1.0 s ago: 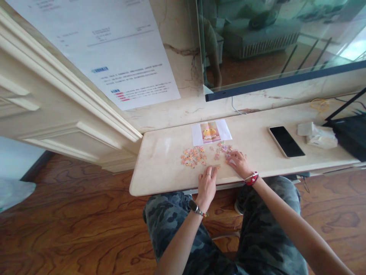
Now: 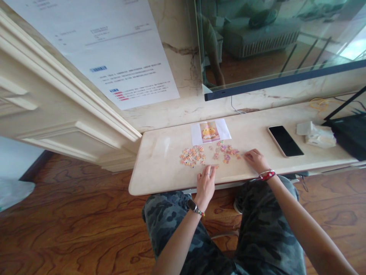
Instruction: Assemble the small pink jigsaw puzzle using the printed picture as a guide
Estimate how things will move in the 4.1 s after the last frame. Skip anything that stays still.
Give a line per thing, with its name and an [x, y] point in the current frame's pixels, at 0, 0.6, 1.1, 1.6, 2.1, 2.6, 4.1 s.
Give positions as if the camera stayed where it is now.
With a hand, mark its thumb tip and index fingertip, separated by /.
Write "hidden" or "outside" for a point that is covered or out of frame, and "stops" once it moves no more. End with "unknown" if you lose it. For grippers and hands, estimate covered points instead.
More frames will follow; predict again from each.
small pink jigsaw piece: hidden hidden hidden [223, 141] [221, 140] [238, 144] [239, 146]
right hand: [245, 157]/[245, 156] [246, 155]/[245, 155] [239, 149]/[236, 149] [224, 143]/[223, 142] [224, 143]/[223, 143] [240, 145]/[239, 144] [218, 167]/[218, 169]

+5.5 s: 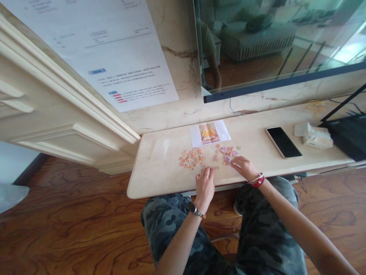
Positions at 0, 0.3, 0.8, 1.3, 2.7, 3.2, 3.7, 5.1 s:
small pink jigsaw piece: [238, 147] [238, 147] [238, 147] [241, 148] [221, 164] [221, 164] [221, 167] hidden
left hand: [211, 179]/[215, 169] [210, 180]/[216, 170] [210, 181]/[215, 170] [211, 181]/[215, 170] [210, 183]/[217, 170] [210, 183]/[217, 170] [211, 182]/[220, 169] [217, 178]/[224, 167]
right hand: [232, 165]/[230, 165] [241, 161]/[239, 160] [246, 158]/[243, 157] [241, 148]/[240, 148] [222, 166]/[220, 167] [223, 167]/[221, 167] [231, 163]/[226, 160] [237, 161]/[228, 158]

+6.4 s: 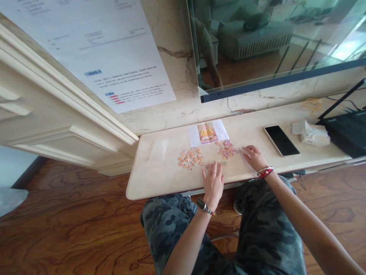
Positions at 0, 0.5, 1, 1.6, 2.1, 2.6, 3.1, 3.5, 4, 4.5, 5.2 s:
small pink jigsaw piece: [240, 149] [239, 152] [237, 160] [225, 165] [225, 165] [226, 165] [226, 164] [224, 164] [224, 164] [224, 164] hidden
right hand: [244, 155]/[240, 150] [240, 154]/[239, 153] [240, 161]/[238, 160] [227, 168]/[225, 166] [228, 168]/[224, 166] [230, 170]/[224, 166] [229, 170]/[225, 167] [237, 152]/[234, 149] [238, 147]/[237, 148] [236, 146]/[237, 148] [226, 164]/[222, 162]

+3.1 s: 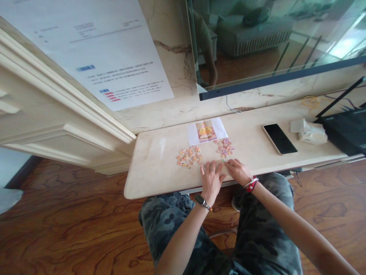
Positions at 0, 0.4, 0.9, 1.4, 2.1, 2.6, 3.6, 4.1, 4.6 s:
left hand: [225, 175]/[223, 164] [223, 176]/[219, 163] [222, 176]/[218, 163] [222, 176]/[218, 163] [222, 175]/[218, 164] [220, 174]/[219, 161] [207, 179]/[208, 168] stops
right hand: [228, 168]/[223, 165] [236, 150]/[233, 147] [237, 145]/[236, 146] [234, 145]/[236, 147] [225, 162]/[221, 161] [232, 152]/[229, 149] [233, 144]/[230, 143] [231, 145]/[230, 146] unknown

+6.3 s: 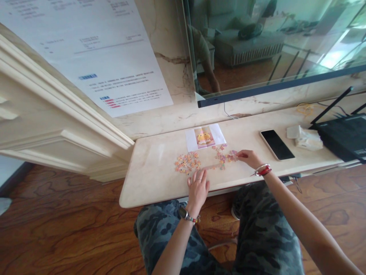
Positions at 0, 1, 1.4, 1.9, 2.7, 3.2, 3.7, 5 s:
right hand: [236, 159]/[235, 159] [225, 175]/[226, 173] [225, 173]/[225, 171] [225, 173]/[225, 171] [225, 173]/[221, 172] [225, 172]/[221, 173] [238, 167]/[233, 166] [234, 151]/[237, 151]

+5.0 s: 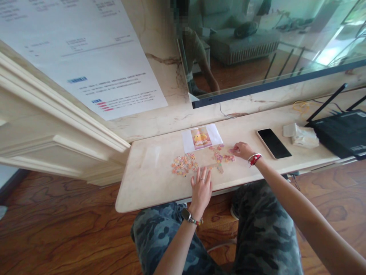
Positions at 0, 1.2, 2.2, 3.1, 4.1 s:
left hand: [210, 183]/[212, 172] [222, 180]/[223, 169] [211, 183]/[209, 171] [208, 184]/[205, 171] [208, 179]/[208, 170]
right hand: [232, 151]/[234, 151] [222, 157]/[219, 155] [233, 157]/[231, 153] [217, 146]/[214, 144] [228, 160]/[225, 154]

